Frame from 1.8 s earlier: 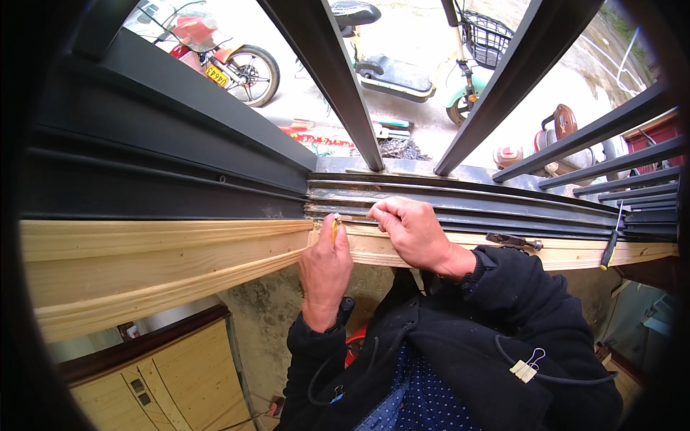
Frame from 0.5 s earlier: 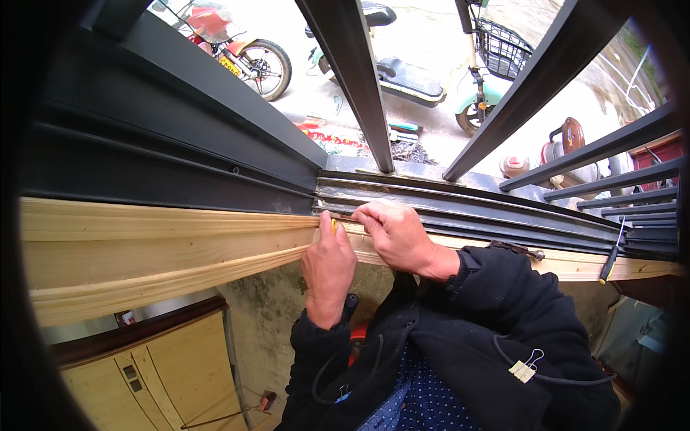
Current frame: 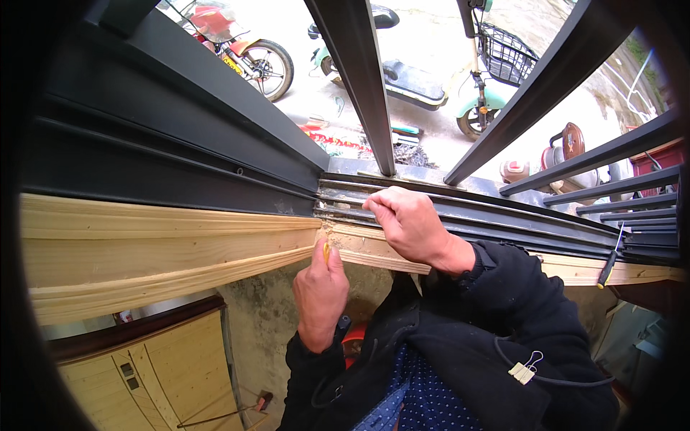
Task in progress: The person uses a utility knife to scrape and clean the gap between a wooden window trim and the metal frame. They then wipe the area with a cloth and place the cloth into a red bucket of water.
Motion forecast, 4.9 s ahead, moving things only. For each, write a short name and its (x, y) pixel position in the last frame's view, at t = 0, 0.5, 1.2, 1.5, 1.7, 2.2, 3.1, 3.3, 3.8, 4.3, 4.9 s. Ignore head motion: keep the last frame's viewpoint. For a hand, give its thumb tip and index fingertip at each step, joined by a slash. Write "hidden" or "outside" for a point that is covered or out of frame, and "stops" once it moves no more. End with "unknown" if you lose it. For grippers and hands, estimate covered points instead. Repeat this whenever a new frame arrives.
small yellow-handled brush: (327, 251) (342, 255) (339, 251) (338, 251) (336, 229) (338, 214) (319, 275) (324, 265) (340, 243) (358, 292) (372, 283)
thin flat scraper stick: (356, 201) (342, 202) (342, 200) (343, 201) (345, 204) (347, 201) (357, 254) (377, 233) (395, 228) (379, 258) (453, 246)
left hand: (336, 250)/(326, 238) (349, 254)/(340, 241) (346, 252)/(340, 241) (346, 250)/(335, 233) (342, 236)/(318, 215) (343, 219)/(316, 205) (328, 276)/(323, 278) (331, 264)/(327, 259) (344, 246)/(329, 227) (356, 256)/(363, 257) (350, 254)/(369, 248)
right hand: (371, 209)/(369, 207) (354, 198)/(352, 198) (355, 196)/(352, 198) (357, 200)/(354, 201) (358, 200)/(354, 201) (357, 200)/(352, 204) (374, 255)/(368, 252) (394, 231)/(390, 229) (420, 236)/(414, 231) (397, 276)/(390, 259) (465, 272)/(460, 256)

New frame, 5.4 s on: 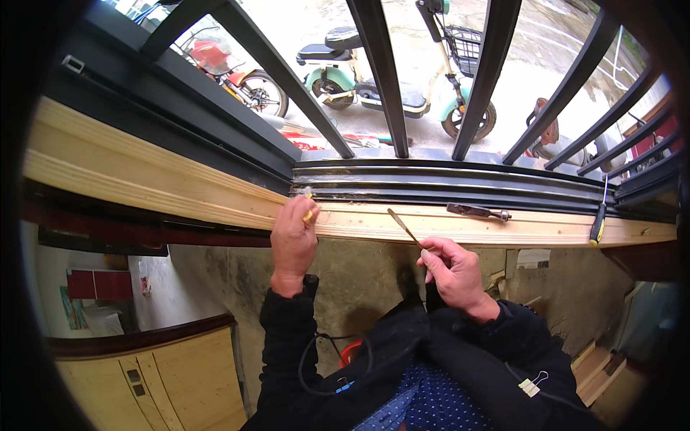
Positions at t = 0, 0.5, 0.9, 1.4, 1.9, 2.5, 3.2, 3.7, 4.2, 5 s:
small yellow-handled brush: (309, 212) (304, 214) (316, 212) (349, 214) (343, 229) (314, 197) (298, 188) (307, 195) stops
thin flat scraper stick: (409, 231) (413, 230) (419, 231) (417, 231) (426, 230) (421, 224) (412, 215) (404, 202) (394, 202) (383, 202)
left hand: (314, 208)/(309, 206) (307, 215)/(305, 213) (318, 212)/(318, 213) (351, 214)/(351, 218) (351, 225)/(348, 228) (328, 191)/(320, 192) (306, 181)/(301, 186) (306, 183)/(306, 190) (305, 189)/(312, 193) (299, 192)/(310, 194)
right hand: (424, 254)/(420, 243) (435, 248)/(427, 238) (442, 247)/(433, 237) (442, 247)/(433, 237) (448, 243)/(439, 236) (443, 237)/(435, 231) (432, 224)/(425, 217) (421, 204)/(417, 203) (413, 199)/(410, 202) (397, 199)/(396, 201)

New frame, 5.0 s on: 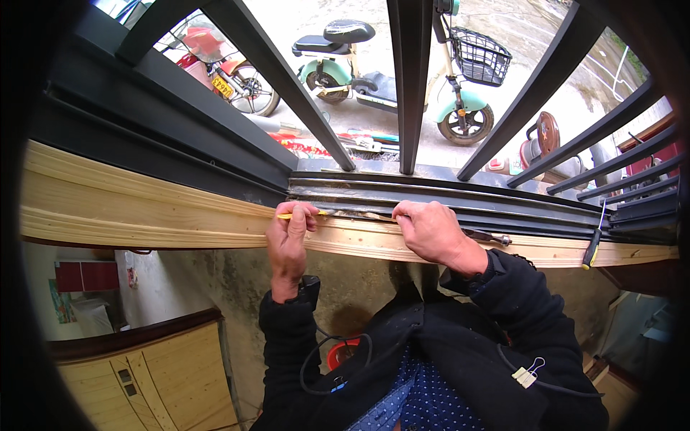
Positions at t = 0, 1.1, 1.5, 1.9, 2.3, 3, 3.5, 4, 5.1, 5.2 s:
small yellow-handled brush: (306, 214) (305, 265) (294, 228) (308, 210) (310, 207) (303, 249) (299, 221) (305, 215) (312, 264) (314, 265)
thin flat scraper stick: (384, 218) (356, 262) (387, 224) (385, 219) (358, 215) (349, 257) (381, 226) (370, 219) (343, 207) (341, 206)
left hand: (298, 208)/(308, 208) (308, 252)/(310, 264) (289, 223)/(299, 224) (306, 198)/(314, 205) (308, 193)/(316, 203) (314, 244)/(311, 252) (300, 215)/(304, 216) (309, 208)/(313, 210) (323, 263)/(316, 265) (325, 264)/(318, 266)
right hand: (399, 216)/(396, 217) (371, 262)/(361, 257) (406, 228)/(400, 225) (410, 217)/(403, 218) (376, 214)/(369, 215) (364, 260)/(355, 259) (400, 229)/(394, 228) (386, 219)/(381, 220) (356, 208)/(353, 209) (354, 206)/(351, 207)

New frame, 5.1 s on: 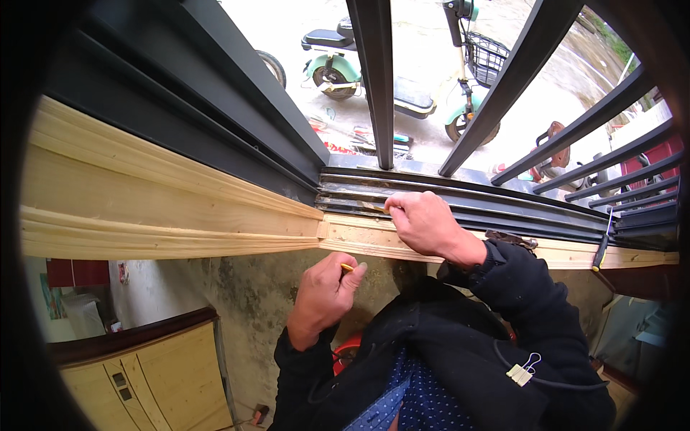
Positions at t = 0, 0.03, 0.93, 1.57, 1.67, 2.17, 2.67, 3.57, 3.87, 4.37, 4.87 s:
small yellow-handled brush: (348, 267) (350, 269) (359, 283) (362, 286) (362, 285) (361, 283) (362, 282) (365, 279) (370, 277) (369, 280) (367, 283)
thin flat scraper stick: (378, 207) (376, 206) (339, 199) (340, 200) (340, 199) (344, 201) (346, 197) (338, 202) (349, 220) (345, 204) (336, 207)
left hand: (361, 267)/(351, 268) (363, 268)/(353, 269) (373, 282)/(362, 282) stops
right hand: (393, 208)/(388, 209) (390, 206)/(385, 207) (352, 203)/(354, 206) (352, 199)/(348, 201) (351, 197)/(347, 199) (358, 197)/(350, 200) (364, 202)/(362, 203) (353, 200)/(344, 201) (365, 214)/(357, 214) (362, 209)/(362, 212) (349, 209)/(347, 212)

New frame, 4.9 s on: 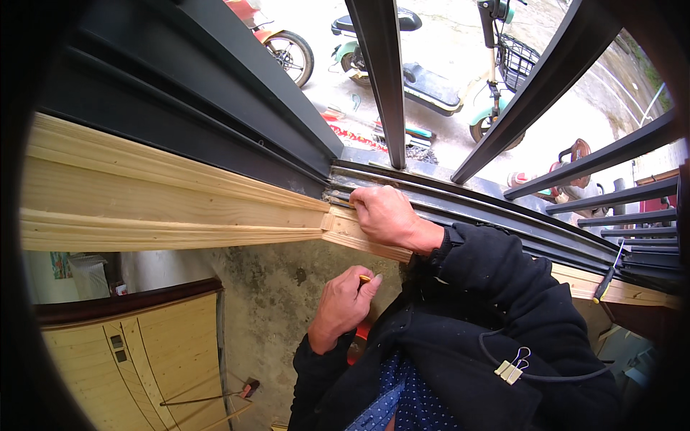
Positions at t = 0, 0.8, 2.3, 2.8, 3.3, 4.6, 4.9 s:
small yellow-handled brush: (365, 279) (368, 275) (305, 279) (339, 280) (341, 275) (320, 273) (330, 275)
thin flat scraper stick: (345, 199) (350, 201) (366, 255) (362, 208) (343, 202) (371, 214) (355, 190)
left hand: (377, 278)/(369, 278) (379, 275)/(371, 275) (304, 268)/(310, 274) (344, 269)/(344, 277) (350, 266)/(349, 272) (313, 265)/(320, 268) (327, 267)/(331, 270)
right hand: (357, 204)/(355, 205) (364, 202)/(358, 202) (383, 253)/(376, 253) (377, 212)/(376, 213) (355, 205)/(353, 208) (387, 217)/(380, 218) (369, 195)/(368, 199)

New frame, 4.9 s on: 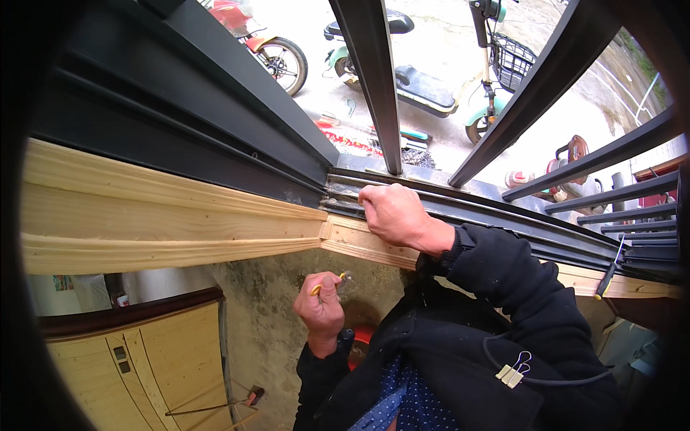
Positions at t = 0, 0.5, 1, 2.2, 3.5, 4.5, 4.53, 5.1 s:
thin flat scraper stick: (353, 197) (342, 198) (350, 197) (363, 246) (344, 210) (355, 192) (354, 191) (350, 206)
right hand: (366, 202)/(366, 205) (360, 209)/(357, 209) (367, 207)/(361, 207) (380, 241)/(375, 239) (352, 211)/(348, 211) (369, 195)/(365, 197) (369, 194)/(364, 196) (363, 211)/(358, 211)

